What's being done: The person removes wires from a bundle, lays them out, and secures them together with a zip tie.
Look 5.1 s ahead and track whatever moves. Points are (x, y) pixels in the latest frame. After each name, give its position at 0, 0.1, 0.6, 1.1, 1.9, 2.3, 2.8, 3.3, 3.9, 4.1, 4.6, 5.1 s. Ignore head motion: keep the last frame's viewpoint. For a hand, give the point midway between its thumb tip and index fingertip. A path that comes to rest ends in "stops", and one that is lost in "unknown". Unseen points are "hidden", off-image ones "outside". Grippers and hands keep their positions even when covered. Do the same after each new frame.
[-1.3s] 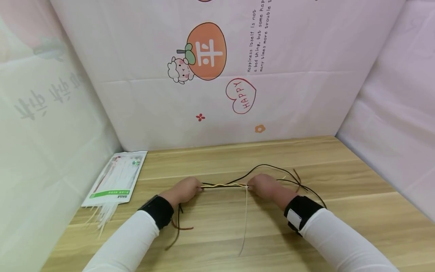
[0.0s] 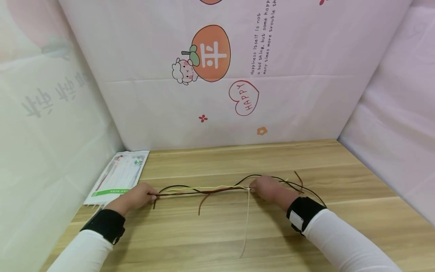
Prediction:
bundle of black, red and yellow wires: (232, 188) (233, 188) (232, 188) (233, 188) (242, 182) (240, 175) (241, 176) (241, 178) stops
white zip tie: (247, 222) (248, 223) (248, 222) (248, 222) (247, 222) (244, 210) (244, 210) (251, 208) (249, 210) (249, 210) (244, 212) (235, 218)
left hand: (161, 199) (161, 198) (146, 203) (185, 171) (249, 187) (245, 173) (244, 175) (240, 184) (238, 187) (239, 187) (244, 182) (243, 183)
right hand: (258, 192) (259, 191) (259, 192) (258, 192) (256, 189) (253, 179) (251, 180) (251, 183) (250, 185) stops

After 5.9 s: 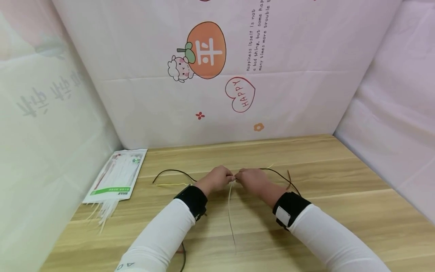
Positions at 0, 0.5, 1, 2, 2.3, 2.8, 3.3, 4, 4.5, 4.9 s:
white zip tie: (229, 213) (232, 213) (232, 214) (229, 215) (228, 215) (228, 215) (225, 199) (238, 216) (238, 218) (240, 219)
left hand: (239, 179) (236, 179) (230, 180) stops
right hand: (241, 181) (244, 180) (243, 182) (242, 182) (242, 182) (241, 177) (236, 192) (237, 191) (235, 192) (235, 195)

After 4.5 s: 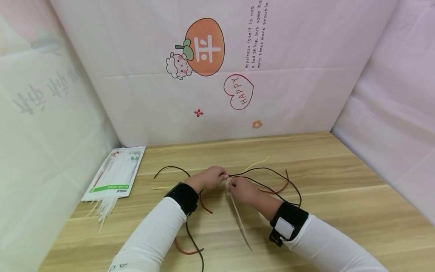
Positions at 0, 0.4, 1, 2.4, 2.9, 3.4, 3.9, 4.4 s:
right hand: (234, 189) (234, 192) (233, 190) (237, 177) (233, 179) (234, 176) (235, 179) (235, 182)

